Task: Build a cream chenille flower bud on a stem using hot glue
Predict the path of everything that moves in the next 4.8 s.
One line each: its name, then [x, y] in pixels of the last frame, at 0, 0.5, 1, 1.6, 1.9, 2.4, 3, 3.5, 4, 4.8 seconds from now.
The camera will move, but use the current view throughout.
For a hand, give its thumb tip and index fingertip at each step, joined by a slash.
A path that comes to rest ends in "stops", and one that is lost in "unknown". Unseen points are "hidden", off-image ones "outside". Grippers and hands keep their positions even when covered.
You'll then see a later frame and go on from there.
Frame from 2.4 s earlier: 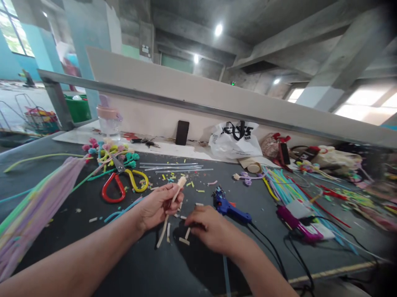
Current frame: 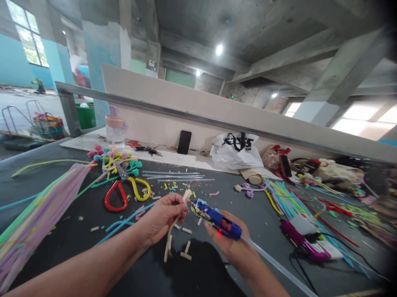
cream chenille flower bud on stem: [175, 219] [175, 220] [175, 220] [173, 218] [173, 219] [177, 224] [176, 232] [176, 237] [177, 236] [179, 233]
left hand: [189, 207]/[183, 206] [188, 206]/[183, 206] [188, 207]/[183, 206] [186, 205]/[180, 204] [185, 206]/[181, 205] [192, 212]/[185, 211] [195, 222]/[190, 220] [196, 230]/[193, 228] [199, 228]/[191, 230] [200, 223]/[193, 228]
right hand: [208, 223]/[214, 229] [209, 225]/[213, 229] [208, 223]/[211, 225] [222, 227]/[222, 222] [235, 238]/[226, 225] [202, 224]/[199, 225] [210, 222]/[208, 227] [207, 227]/[203, 228] [205, 228]/[200, 229] [203, 225]/[202, 219]

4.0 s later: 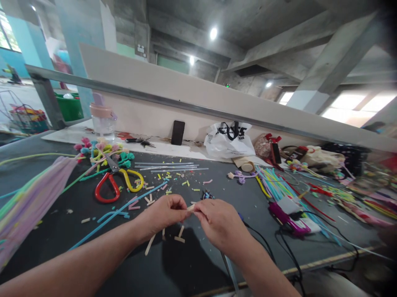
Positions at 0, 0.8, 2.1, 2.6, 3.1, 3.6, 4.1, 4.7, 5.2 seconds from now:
cream chenille flower bud on stem: [170, 221] [172, 219] [172, 219] [175, 216] [174, 229] [173, 220] [170, 219] [169, 214] [169, 213]
blue hot glue gun: [210, 206] [210, 206] [210, 206] [210, 206] [210, 206] [212, 209] [219, 199] [217, 212] [215, 212]
left hand: [192, 213]/[184, 216] [192, 208]/[186, 213] [190, 209]/[185, 212] [188, 209]/[185, 212] [193, 208]/[192, 219] [189, 205]/[185, 212] [187, 203]/[182, 209] [186, 196]/[181, 203] [186, 196]/[181, 202]
right hand: [198, 213]/[193, 214] [195, 210]/[194, 204] [193, 209]/[193, 207] [191, 208]/[192, 200] [197, 211]/[196, 204] [227, 214]/[216, 201] [225, 209]/[220, 200] [213, 216]/[212, 217] [211, 217]/[214, 220]

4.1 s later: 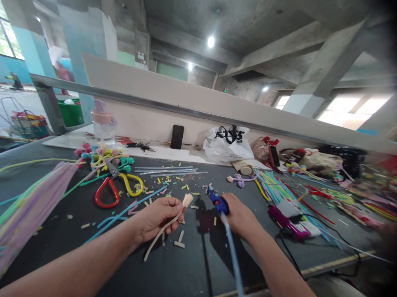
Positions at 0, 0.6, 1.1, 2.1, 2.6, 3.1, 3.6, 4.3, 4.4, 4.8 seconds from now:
cream chenille flower bud on stem: [169, 223] [169, 218] [169, 217] [168, 217] [166, 214] [169, 217] [169, 220] [168, 226] stops
blue hot glue gun: [218, 202] [215, 215] [214, 215] [212, 216] [214, 210] [210, 215] stops
short cream chenille piece: [194, 207] [194, 207] [194, 207] [194, 207] [194, 207] [194, 207] [195, 194] [191, 209] stops
left hand: [186, 207]/[181, 213] [185, 200]/[180, 207] [185, 200]/[180, 206] [184, 200]/[180, 208] [180, 196]/[177, 201] [183, 200]/[179, 205] [185, 205]/[180, 211] [190, 213]/[185, 219] stops
right hand: [225, 213]/[219, 204] [212, 220]/[211, 221] [210, 220]/[214, 223] [210, 222]/[215, 227] [227, 220]/[221, 214] [216, 207]/[208, 204] [203, 203]/[197, 204] [199, 205]/[193, 212] stops

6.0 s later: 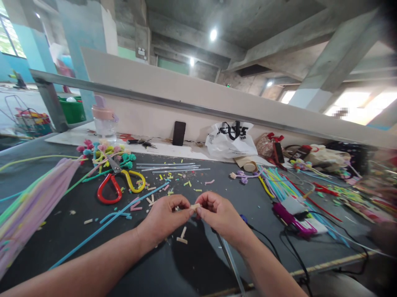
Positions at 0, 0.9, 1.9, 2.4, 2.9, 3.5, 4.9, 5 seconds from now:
cream chenille flower bud on stem: [177, 221] [178, 222] [178, 234] [177, 239] [175, 238] [190, 231] [183, 230] [182, 228]
blue hot glue gun: [216, 213] [216, 213] [216, 213] [216, 213] [216, 213] [216, 213] [234, 218] [232, 222]
left hand: [194, 209]/[189, 216] [194, 209]/[190, 218] [196, 217]/[194, 226] [200, 224]/[193, 231] [201, 221]/[193, 234] [199, 220]/[195, 230] [193, 212]/[194, 209] [192, 211]/[193, 208]
right hand: [195, 209]/[197, 208] [195, 210]/[197, 210] [206, 219]/[199, 209] [203, 221]/[198, 217] [201, 220]/[196, 219] [225, 204]/[219, 198] [226, 221]/[227, 218] [226, 226]/[226, 224]

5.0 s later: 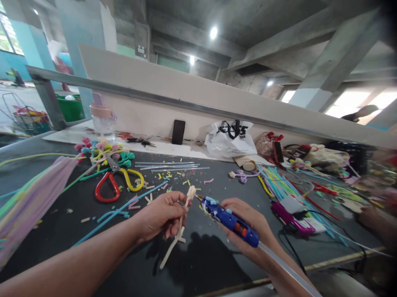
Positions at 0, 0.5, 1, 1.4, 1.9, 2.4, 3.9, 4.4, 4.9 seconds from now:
cream chenille flower bud on stem: [181, 227] [181, 225] [181, 224] [181, 224] [177, 220] [175, 218] [174, 221] stops
blue hot glue gun: [230, 221] [225, 221] [222, 220] [219, 222] [220, 204] [217, 205] stops
short cream chenille piece: hidden hidden hidden hidden [185, 219] [185, 219] [198, 207] [197, 210] [196, 210]
left hand: [190, 210]/[191, 207] [190, 209]/[190, 209] [191, 210]/[189, 209] [192, 209]/[189, 207] [190, 204]/[188, 204] [186, 203]/[187, 205] [193, 212]/[190, 215] [196, 211]/[190, 217] [197, 210]/[187, 217]
right hand: [225, 225]/[224, 223] [224, 228]/[221, 222] [224, 225]/[227, 228] [224, 228]/[225, 229] [230, 215]/[224, 208] [228, 210]/[216, 197] [206, 205]/[204, 211] [204, 206]/[201, 212] [202, 207]/[200, 214]

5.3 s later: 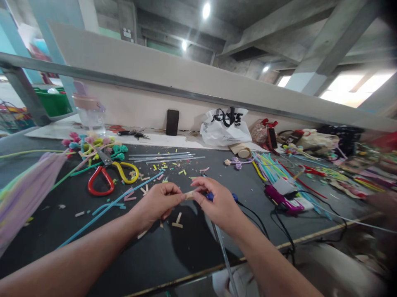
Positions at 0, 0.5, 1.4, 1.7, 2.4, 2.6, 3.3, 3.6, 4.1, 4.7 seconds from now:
right hand: [195, 194]/[192, 189] [192, 197]/[193, 194] [190, 198]/[192, 195] [195, 192]/[195, 185] [191, 198]/[192, 195] [191, 198]/[191, 195] [193, 200]/[191, 196] [200, 199]/[195, 191] [207, 184]/[203, 175] [209, 176]/[205, 184]

